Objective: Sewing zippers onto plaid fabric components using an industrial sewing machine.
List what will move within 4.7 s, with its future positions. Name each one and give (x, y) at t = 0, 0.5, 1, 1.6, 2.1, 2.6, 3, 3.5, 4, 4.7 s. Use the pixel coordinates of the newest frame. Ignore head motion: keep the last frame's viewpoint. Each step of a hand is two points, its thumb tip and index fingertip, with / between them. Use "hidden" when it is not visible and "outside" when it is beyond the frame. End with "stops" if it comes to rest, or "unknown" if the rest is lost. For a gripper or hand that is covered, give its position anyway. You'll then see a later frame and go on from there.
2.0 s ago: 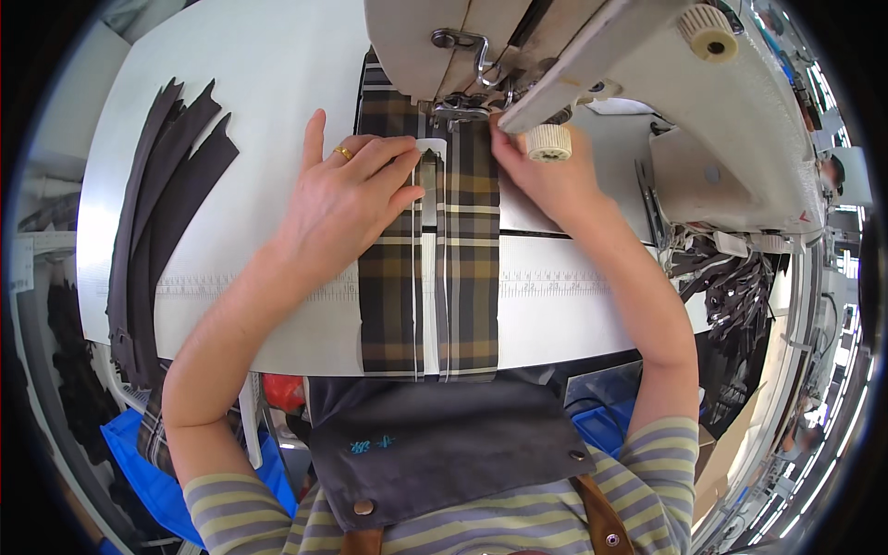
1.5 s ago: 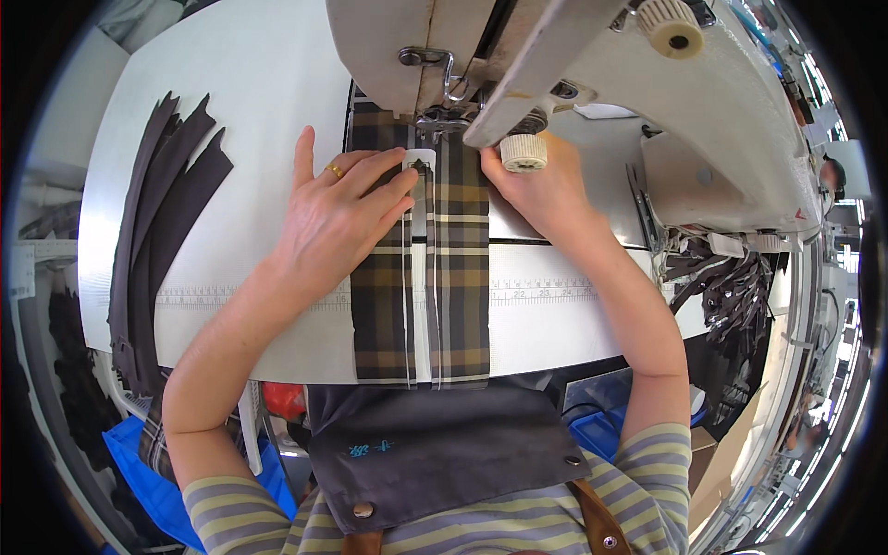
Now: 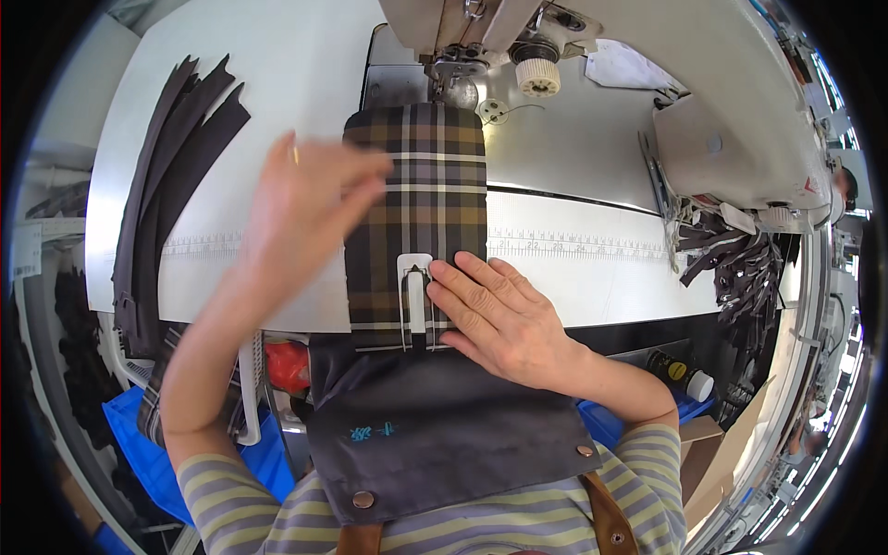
plaid fabric panel with zipper slot: (415, 243) (415, 254) (420, 289) (422, 296) (424, 304) (428, 303) (432, 310) (344, 220) (271, 224) (266, 215)
left hand: (382, 200)/(382, 161) (381, 163)/(382, 144) (389, 347)/(403, 341) (393, 355)/(409, 353) (412, 378)/(421, 376) (415, 376)/(424, 375) (381, 359)/(408, 363) (218, 7)/outside (197, 68)/(227, 10) (186, 72)/(222, 12)
right hand: (454, 336)/(438, 292) (452, 334)/(437, 291) (482, 332)/(455, 289) (486, 323)/(468, 286) (474, 324)/(470, 270) (479, 321)/(467, 268) (472, 319)/(481, 258) (419, 319)/(391, 314) (340, 375)/(293, 368) (343, 374)/(301, 371)

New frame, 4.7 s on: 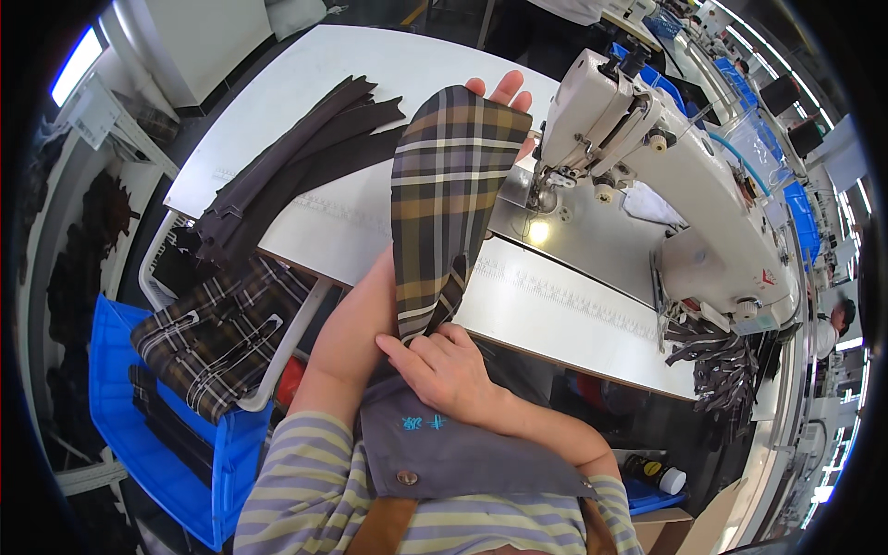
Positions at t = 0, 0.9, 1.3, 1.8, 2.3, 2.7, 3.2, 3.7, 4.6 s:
plaid fabric panel with zipper slot: (444, 208) (445, 209) (457, 215) (479, 244) (445, 250) (446, 243) (442, 246) (442, 255) (599, 303)
left hand: (445, 102)/(474, 84) (407, 45)/(432, 36) (422, 77)/(449, 74) (421, 160)/(446, 176) (405, 250)/(421, 237) (407, 250)/(424, 238) (407, 253)/(424, 242) (413, 260)/(432, 245) (571, 337)/(615, 201)
right hand: (406, 358)/(384, 335) (500, 283)/(502, 278) (508, 305)/(527, 321) (495, 217)/(493, 213) (491, 281)/(505, 232) (491, 282)/(499, 238) (494, 280)/(492, 244) (491, 287)/(472, 270) (720, 284)/(712, 258)

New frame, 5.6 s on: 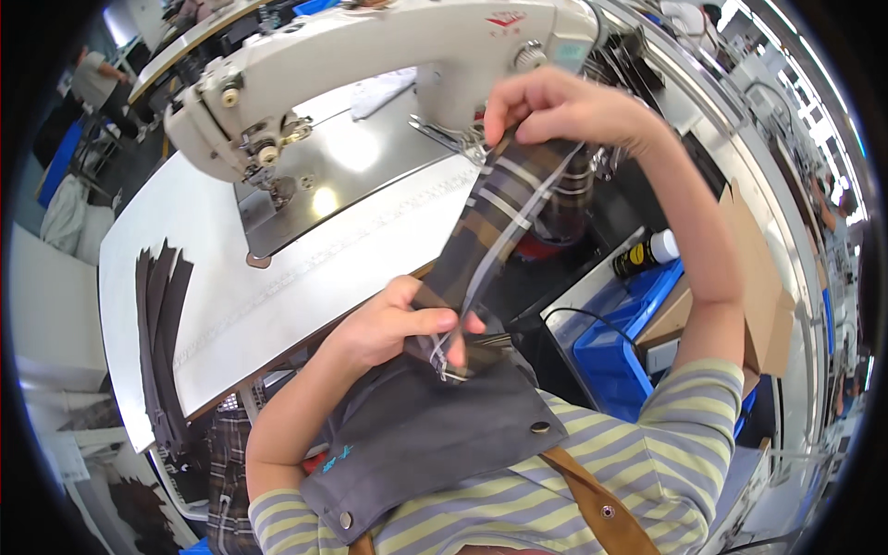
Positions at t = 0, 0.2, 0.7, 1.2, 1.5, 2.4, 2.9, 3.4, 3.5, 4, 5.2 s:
plaid fabric panel with zipper slot: (502, 222) (437, 278) (384, 263) (444, 328) (415, 330) (464, 269) (463, 279) (451, 282) (435, 289) (432, 339) (433, 337)
left hand: (454, 314)/(476, 316) (419, 285)/(449, 290) (309, 364)/(314, 274) (437, 378)/(461, 297) (428, 333)/(433, 295) (459, 273)/(446, 269) (471, 303)/(469, 317) (442, 302)/(456, 293) (419, 301)/(427, 288) (441, 345)/(438, 327) (436, 341)/(443, 337)
right hand: (522, 139)/(496, 141) (487, 311)/(428, 217) (499, 243)/(493, 235) (439, 321)/(431, 334) (441, 350)/(437, 356) (510, 314)/(498, 306) (477, 319)/(478, 277) (489, 309)/(489, 270) (489, 313)/(488, 273) (460, 324)/(473, 293) (463, 360)/(445, 342)

